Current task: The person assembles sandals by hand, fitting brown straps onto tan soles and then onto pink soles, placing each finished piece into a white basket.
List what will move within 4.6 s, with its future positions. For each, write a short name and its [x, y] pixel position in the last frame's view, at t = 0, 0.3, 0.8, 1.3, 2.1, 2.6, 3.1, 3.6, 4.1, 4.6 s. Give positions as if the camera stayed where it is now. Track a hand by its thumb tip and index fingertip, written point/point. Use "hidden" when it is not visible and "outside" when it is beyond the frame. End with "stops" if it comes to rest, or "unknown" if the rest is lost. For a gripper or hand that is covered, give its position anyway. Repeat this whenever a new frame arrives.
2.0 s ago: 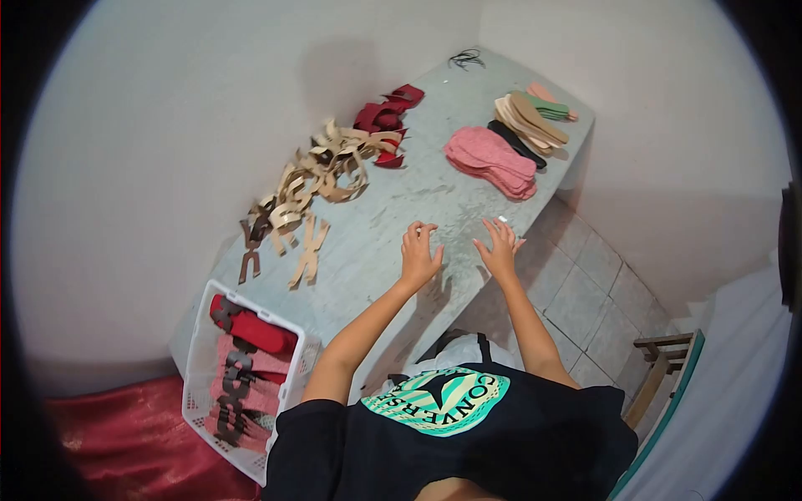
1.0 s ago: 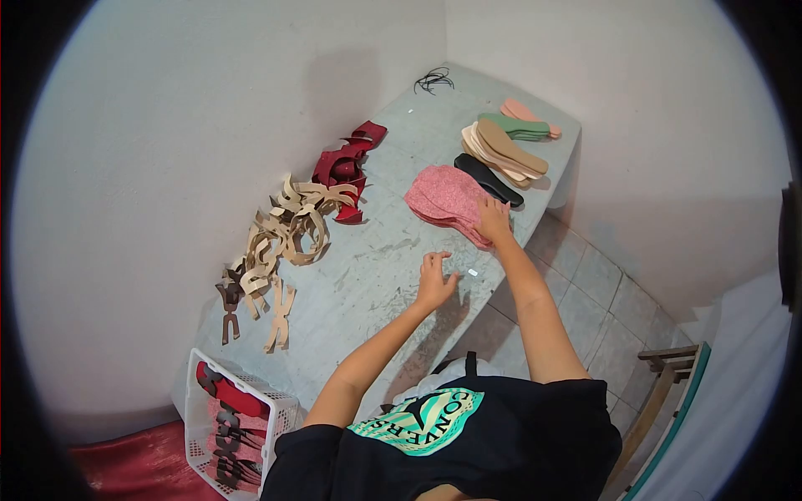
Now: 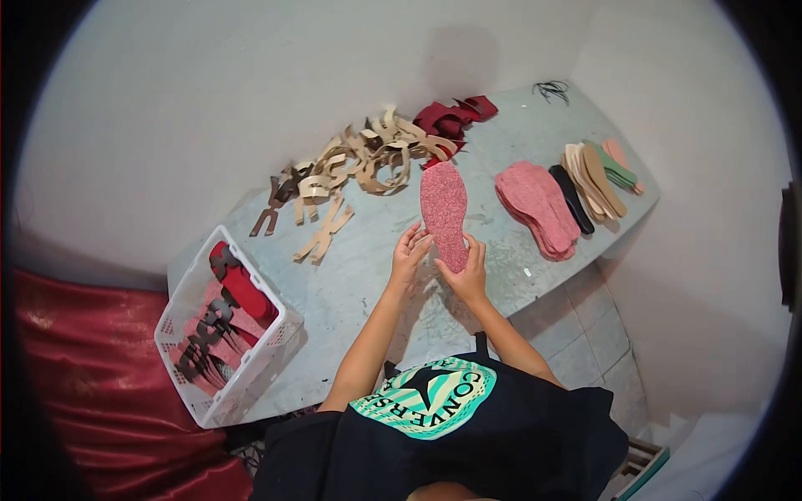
pink patterned sole with tan underside: [445, 215] [400, 235] [366, 263] [318, 248] [321, 251] [320, 251] [356, 268] [380, 272] [387, 277] [389, 286]
dark brown H-shaped strap: [289, 187] [289, 187] [289, 187] [289, 187] [292, 186] [300, 149] [394, 210] [385, 197] [376, 246] [378, 256]
left hand: [427, 239]/[419, 223] [394, 259]/[389, 244] [359, 266]/[359, 259] [307, 251]/[306, 246] [314, 256]/[313, 252] [311, 254]/[310, 249] [341, 268]/[343, 261] [369, 271]/[372, 261] [369, 279]/[374, 269] [370, 297]/[375, 290]
right hand: [438, 264]/[465, 236] [404, 283]/[424, 247] [392, 281]/[391, 259] [352, 219]/[347, 208] [295, 200]/[290, 195] [304, 165]/[291, 154] [425, 206]/[404, 203] [430, 207]/[401, 199] [414, 258]/[397, 251] [424, 271]/[403, 263]

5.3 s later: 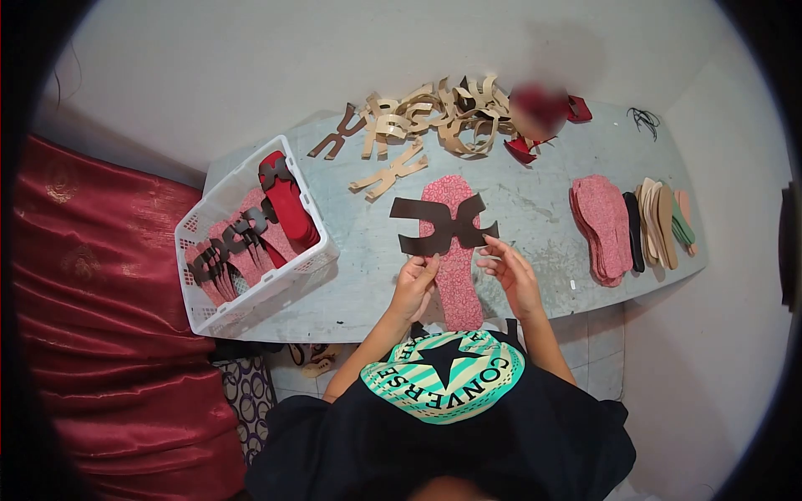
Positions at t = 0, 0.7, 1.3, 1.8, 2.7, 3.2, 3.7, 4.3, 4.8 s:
pink patterned sole with tan underside: [454, 257] [463, 263] [465, 265] [468, 264] [468, 263] [466, 262] [417, 244] [423, 268] [424, 268]
dark brown H-shaped strap: [451, 227] [463, 237] [468, 236] [468, 236] [465, 238] [466, 239] [431, 237] [437, 264] [438, 264]
left hand: [432, 259]/[436, 257] [424, 238]/[452, 231] [428, 243]/[460, 239] [464, 267]/[468, 257] [458, 261]/[467, 253] [455, 260]/[463, 252] [425, 252]/[428, 232] [432, 281]/[435, 263] [433, 287]/[435, 265]
right hand: [507, 251]/[487, 239] [503, 261]/[498, 239] [508, 263]/[500, 245] [514, 265]/[495, 248] [512, 266]/[497, 250] [509, 267]/[496, 250] [488, 275]/[482, 249] [483, 291]/[474, 277] [474, 294]/[464, 283]

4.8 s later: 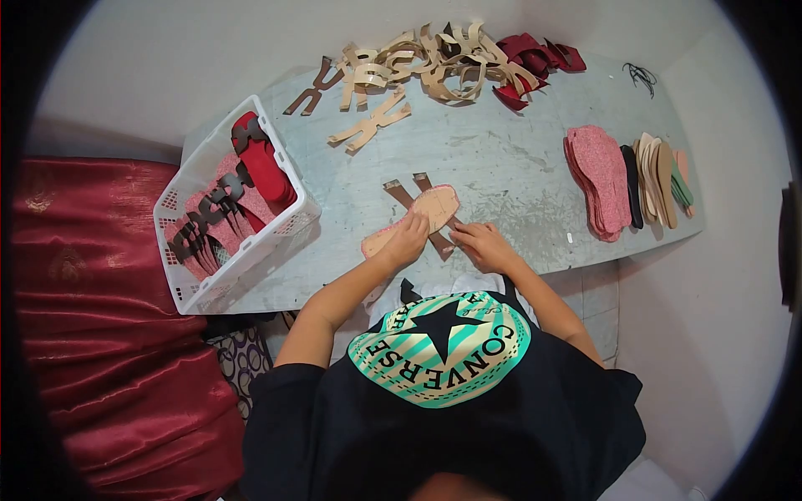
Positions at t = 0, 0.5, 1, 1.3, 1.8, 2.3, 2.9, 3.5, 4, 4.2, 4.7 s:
right hand: [466, 248]/[455, 236] [468, 245]/[458, 234] [461, 267]/[446, 254] unknown

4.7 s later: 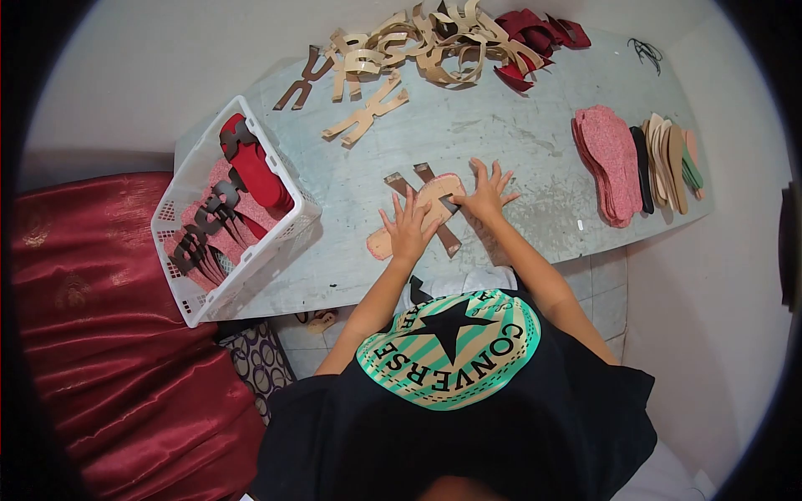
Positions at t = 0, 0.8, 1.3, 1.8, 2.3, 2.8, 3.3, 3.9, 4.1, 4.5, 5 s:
left hand: [439, 223]/[429, 204] [419, 176]/[409, 153] [423, 172]/[423, 166] [431, 182]/[433, 181] [438, 192]/[441, 190] [438, 198]/[441, 193] [437, 201]/[442, 191] [436, 203]/[441, 192] [434, 207]/[441, 194] [436, 215]/[440, 194] [445, 224]/[439, 196]

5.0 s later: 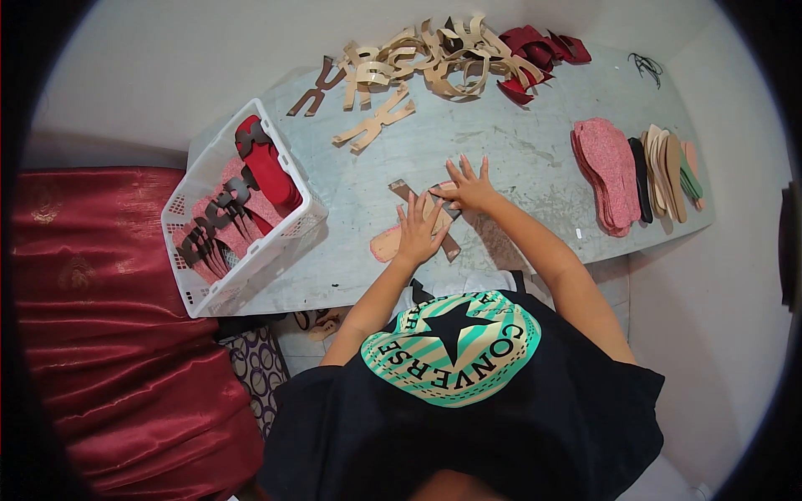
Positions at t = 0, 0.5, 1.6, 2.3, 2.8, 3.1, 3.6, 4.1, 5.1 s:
left hand: [446, 229]/[441, 202] [452, 270]/[438, 224] [437, 218]/[433, 213] [432, 210]/[426, 210] [433, 210]/[426, 196] [432, 212]/[431, 193] [433, 211]/[433, 194] [430, 208]/[431, 195] [400, 190]/[392, 181]
right hand: [451, 212]/[430, 189] [452, 211]/[432, 191] [451, 211]/[434, 191] [451, 210]/[434, 191] [451, 208]/[436, 193] [450, 208]/[436, 194] [451, 207]/[437, 194] [452, 215]/[432, 214] [453, 210]/[433, 223]

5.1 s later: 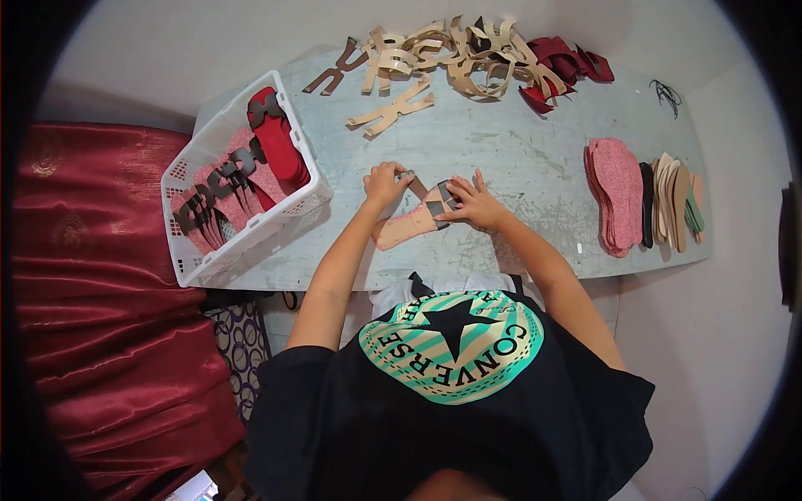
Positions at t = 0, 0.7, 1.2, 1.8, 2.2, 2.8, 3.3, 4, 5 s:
pink patterned sole with tan underside: [420, 217] [420, 217] [420, 214] [420, 216] [420, 216] [419, 218] [413, 208] [413, 201] [414, 200]
left hand: [410, 181]/[402, 171] [428, 182]/[428, 180] [433, 199]/[429, 184] [438, 211]/[434, 190] [446, 234]/[441, 203] [446, 232]/[441, 203] [435, 227]/[442, 205] [430, 226]/[448, 215] [431, 226]/[448, 214]
right hand: [460, 209]/[438, 218] [460, 209]/[439, 218] [460, 209]/[438, 218] [459, 213]/[440, 218] [457, 218]/[446, 219] [458, 217]/[447, 210] [454, 208]/[446, 194] stops

